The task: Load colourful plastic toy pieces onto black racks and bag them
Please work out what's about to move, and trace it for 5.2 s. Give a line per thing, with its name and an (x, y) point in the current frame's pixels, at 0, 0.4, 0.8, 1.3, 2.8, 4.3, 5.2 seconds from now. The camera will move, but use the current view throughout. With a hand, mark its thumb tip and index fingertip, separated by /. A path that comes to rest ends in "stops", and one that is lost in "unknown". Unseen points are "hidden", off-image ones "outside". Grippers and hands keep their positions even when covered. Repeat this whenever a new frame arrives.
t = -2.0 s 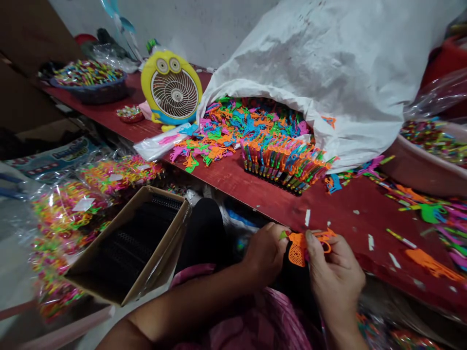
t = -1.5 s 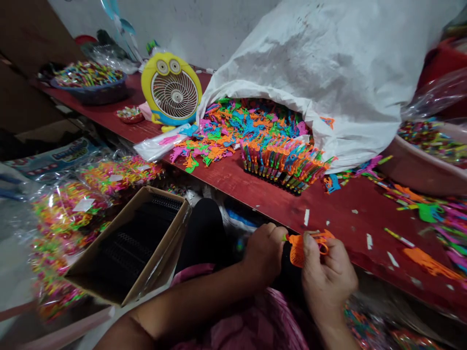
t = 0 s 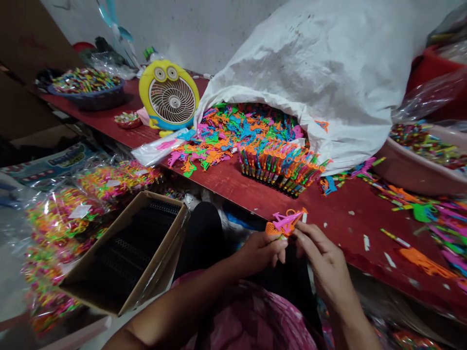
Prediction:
orange and pink toy gun: (286, 224) (286, 221) (288, 219) (289, 214) (294, 175) (294, 170) (289, 172)
left hand: (288, 242)/(284, 264) (286, 237)/(282, 250) (287, 237)/(284, 238) (286, 233)/(286, 234) (280, 163)/(276, 161) (280, 162)/(281, 162) (282, 164)/(283, 157)
right hand: (298, 235)/(292, 222) (289, 230)/(287, 235) (295, 219)/(293, 225) (296, 214)/(295, 234) (288, 183)/(287, 182) (286, 174)/(287, 183) (285, 179)/(289, 190)

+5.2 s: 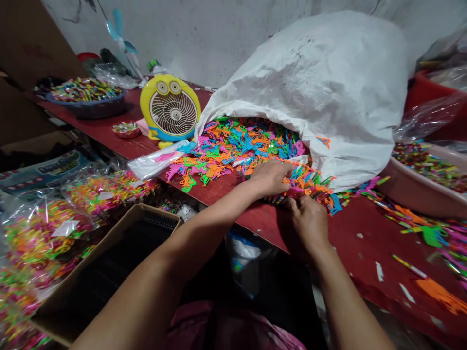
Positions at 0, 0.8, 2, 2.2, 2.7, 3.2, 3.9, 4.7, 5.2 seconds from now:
right hand: (291, 199)/(294, 210) (290, 198)/(291, 206) (288, 197)/(290, 204) (288, 196)/(291, 204) (290, 196)/(292, 202) (290, 197)/(291, 199) (297, 200)/(299, 191) (298, 191)/(293, 177) (297, 194)/(293, 176)

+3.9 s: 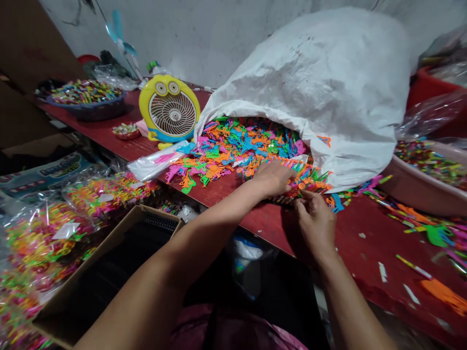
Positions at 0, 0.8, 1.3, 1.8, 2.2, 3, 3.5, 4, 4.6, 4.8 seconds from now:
left hand: (291, 186)/(291, 182) (291, 188)/(289, 178) (289, 189)/(290, 180) (303, 187)/(295, 179) (302, 186)/(291, 184) (286, 207)/(284, 202) (283, 203)/(280, 204) (283, 200)/(279, 194) (289, 199)/(284, 196) (288, 199)/(283, 197)
right hand: (297, 200)/(298, 192) (298, 191)/(292, 177) (297, 194)/(292, 176) (311, 205)/(309, 193) (303, 206)/(304, 197) (296, 204)/(304, 199) (301, 209)/(304, 204) stops

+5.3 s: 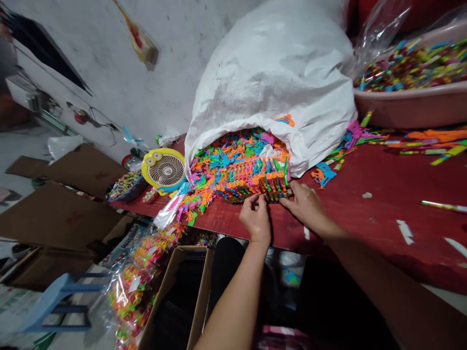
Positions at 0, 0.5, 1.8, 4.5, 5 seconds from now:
black rack of colourful toy guns: (253, 182) (254, 181) (252, 181) (296, 200) (307, 215)
left hand: (261, 196)/(260, 195) (261, 193)/(259, 195) (255, 193)/(256, 195) (264, 195)/(283, 191) (271, 199)/(275, 183)

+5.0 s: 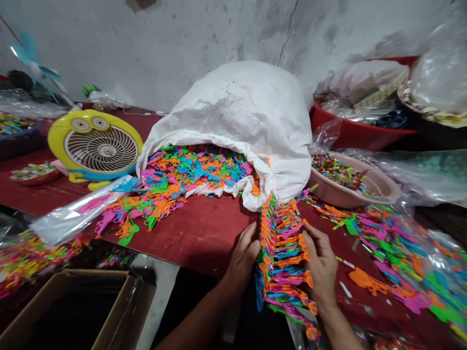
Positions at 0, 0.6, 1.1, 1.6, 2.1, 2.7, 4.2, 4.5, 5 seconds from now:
black rack of colourful toy guns: (284, 261) (284, 255) (280, 260) (279, 264) (288, 262) (284, 258) (278, 255) (276, 256) (273, 255)
left hand: (261, 240)/(261, 221) (267, 236)/(271, 219) (303, 229)/(298, 228) (307, 228)/(303, 225) (310, 219)/(302, 219) (310, 225)/(302, 225) (294, 224)/(289, 231) (297, 228)/(289, 232) (292, 223)/(286, 228)
right hand: (305, 237)/(303, 226) (295, 233)/(296, 235) (296, 240)/(293, 235) (289, 247)/(288, 245) (290, 243)/(290, 241) (289, 243)/(289, 242) (293, 245)/(295, 251) (288, 244)/(295, 253) (290, 246)/(284, 246)

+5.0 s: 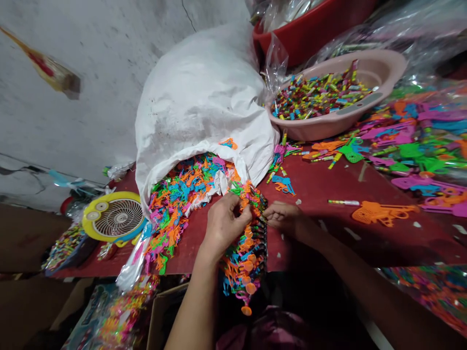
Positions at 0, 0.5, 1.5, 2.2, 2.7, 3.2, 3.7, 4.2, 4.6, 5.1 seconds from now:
black rack of colourful toy guns: (244, 243) (244, 242) (241, 239) (224, 229) (222, 228) (220, 223) (215, 221) (211, 227) stops
left hand: (247, 207)/(242, 215) (248, 202)/(242, 217) (253, 211)/(244, 216) (229, 219)/(226, 217) (223, 223)/(226, 216) (229, 221)/(230, 213) (216, 227)/(217, 219) (214, 237)/(209, 220) (230, 246)/(231, 241) (226, 241)/(228, 241)
right hand: (269, 221)/(267, 222) (264, 221)/(265, 223) (263, 222)/(267, 225) (247, 229)/(245, 227) (238, 229)/(241, 230) (240, 231)/(242, 231) (242, 223)/(239, 206) (234, 232)/(238, 211) (236, 232)/(239, 212) (237, 241)/(239, 223)

